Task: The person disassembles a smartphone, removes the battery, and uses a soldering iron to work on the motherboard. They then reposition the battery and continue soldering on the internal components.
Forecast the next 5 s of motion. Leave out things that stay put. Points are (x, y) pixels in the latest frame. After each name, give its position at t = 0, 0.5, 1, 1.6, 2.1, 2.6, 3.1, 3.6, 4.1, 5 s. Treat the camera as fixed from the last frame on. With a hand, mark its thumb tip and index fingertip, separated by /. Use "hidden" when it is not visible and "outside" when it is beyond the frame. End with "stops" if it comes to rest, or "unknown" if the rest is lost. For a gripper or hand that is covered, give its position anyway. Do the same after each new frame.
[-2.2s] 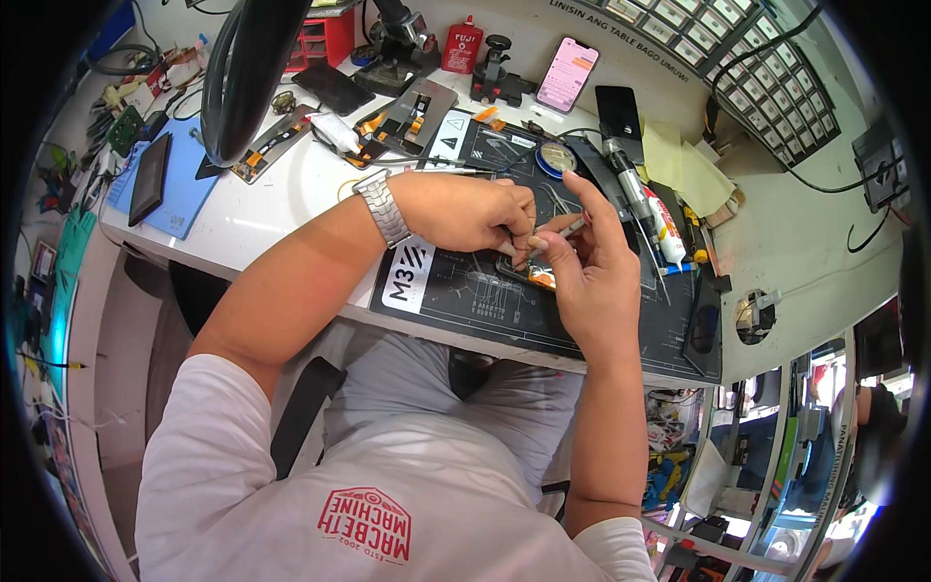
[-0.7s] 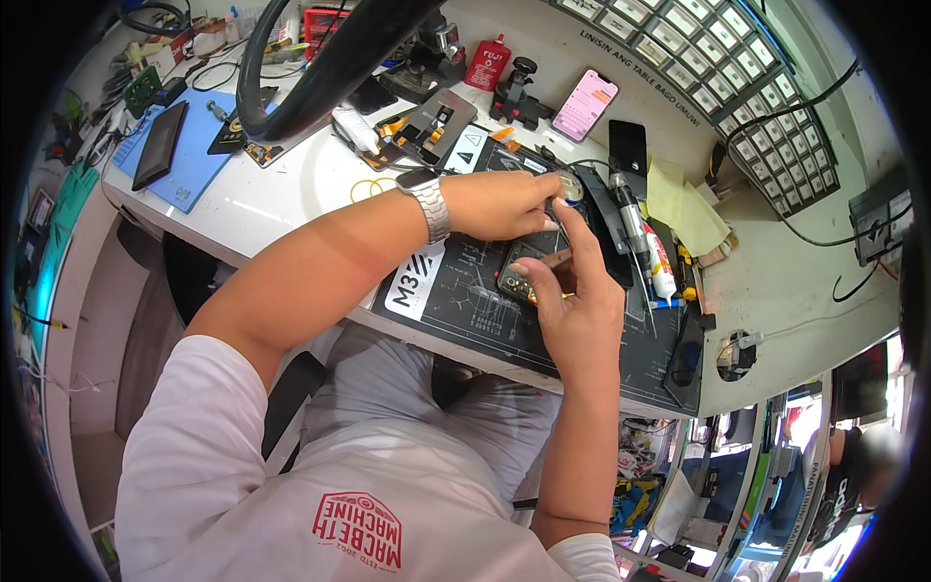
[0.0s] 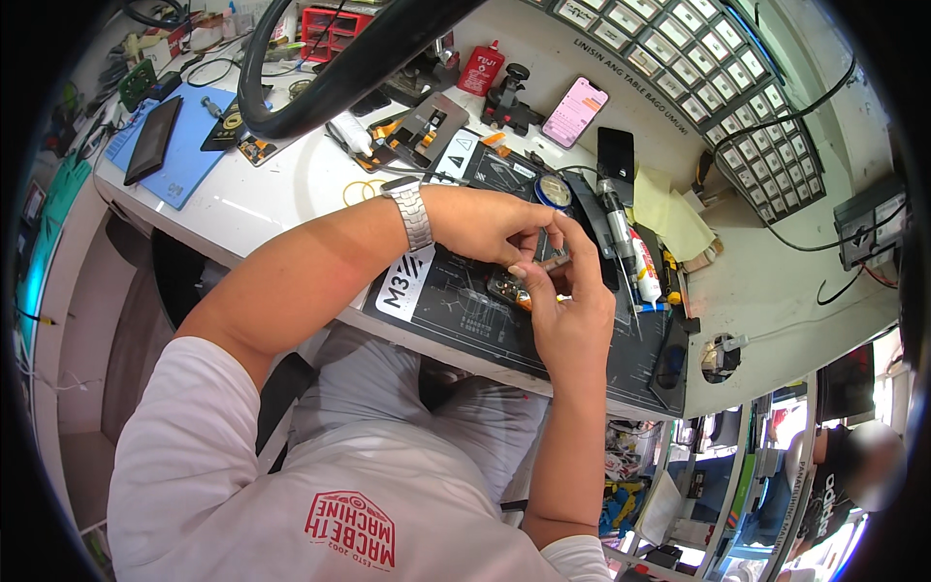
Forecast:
silver precision screwdriver: (550, 263) (586, 259) (579, 267) (557, 275) (565, 274) (552, 273) (553, 275) (551, 281) (552, 275) (572, 251)
left hand: (524, 269)/(543, 249) (525, 272)/(556, 240) (530, 284)/(556, 256) (527, 261)/(549, 248) (530, 230)/(550, 208) (536, 236)/(551, 218) (520, 267)/(536, 249) (514, 275)/(541, 249) stops
right hand: (528, 268)/(566, 212) (572, 251)/(617, 218) (560, 263)/(599, 215) (531, 281)/(558, 220) (538, 277)/(564, 224) (533, 278)/(558, 223) (535, 276)/(569, 216) (531, 284)/(559, 228) (540, 281)/(572, 220) (556, 247)/(594, 200)

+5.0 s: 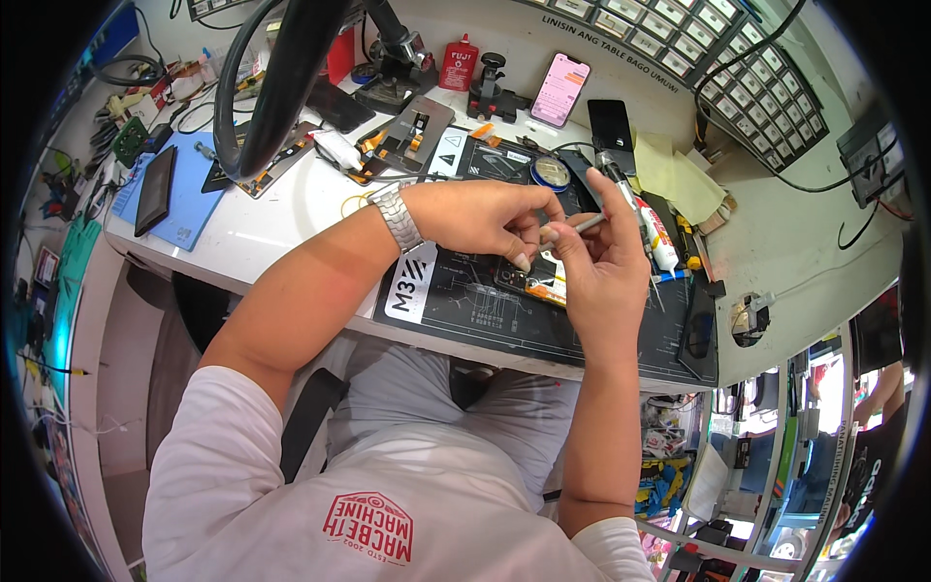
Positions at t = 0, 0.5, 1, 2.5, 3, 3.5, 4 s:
silver precision screwdriver: (573, 230) (537, 247) (519, 255) hidden (518, 255) (530, 258) (527, 260)
left hand: (524, 264)/(551, 234) (507, 266)/(516, 255) (511, 234)/(525, 229) (538, 229)/(561, 204) (539, 202)/(552, 182) (550, 255)/(575, 232) (532, 272)/(567, 240)
right hand: (557, 229)/(588, 175) (523, 253)/(540, 195) (512, 258)/(512, 201) (489, 270)/(499, 200) (508, 260)/(517, 191) (516, 265)/(528, 199) (516, 266)/(524, 206)

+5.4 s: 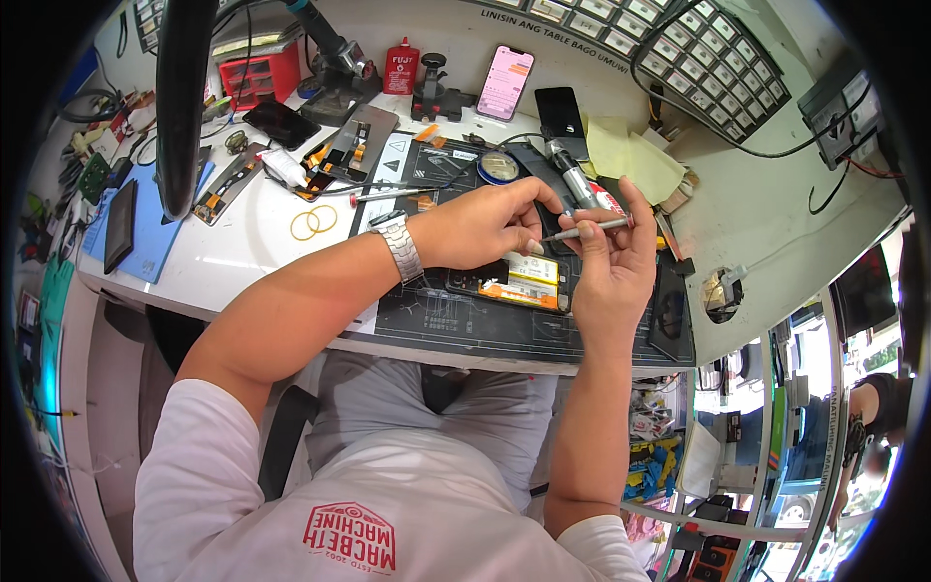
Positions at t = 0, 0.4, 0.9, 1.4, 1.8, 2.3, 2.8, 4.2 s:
silver precision screwdriver: (589, 228) (600, 235) (624, 248) (624, 252) (633, 258) (635, 261) (588, 232) (557, 248)
opened smartphone with yellow battery: (509, 281) (509, 281) (539, 285) (478, 289) stops
left hand: (527, 238)/(552, 213) (546, 248)/(570, 225) (547, 307)/(572, 230) (528, 277)/(559, 232) (565, 257)/(587, 241) (556, 241)/(567, 221) (526, 241)/(546, 211) (523, 246)/(555, 226)
right hand: (583, 220)/(616, 181) (592, 234)/(610, 192) (620, 241)/(642, 213) (623, 244)/(646, 223) (630, 247)/(652, 228) (633, 249)/(656, 231) (584, 227)/(617, 195) (549, 244)/(559, 198)

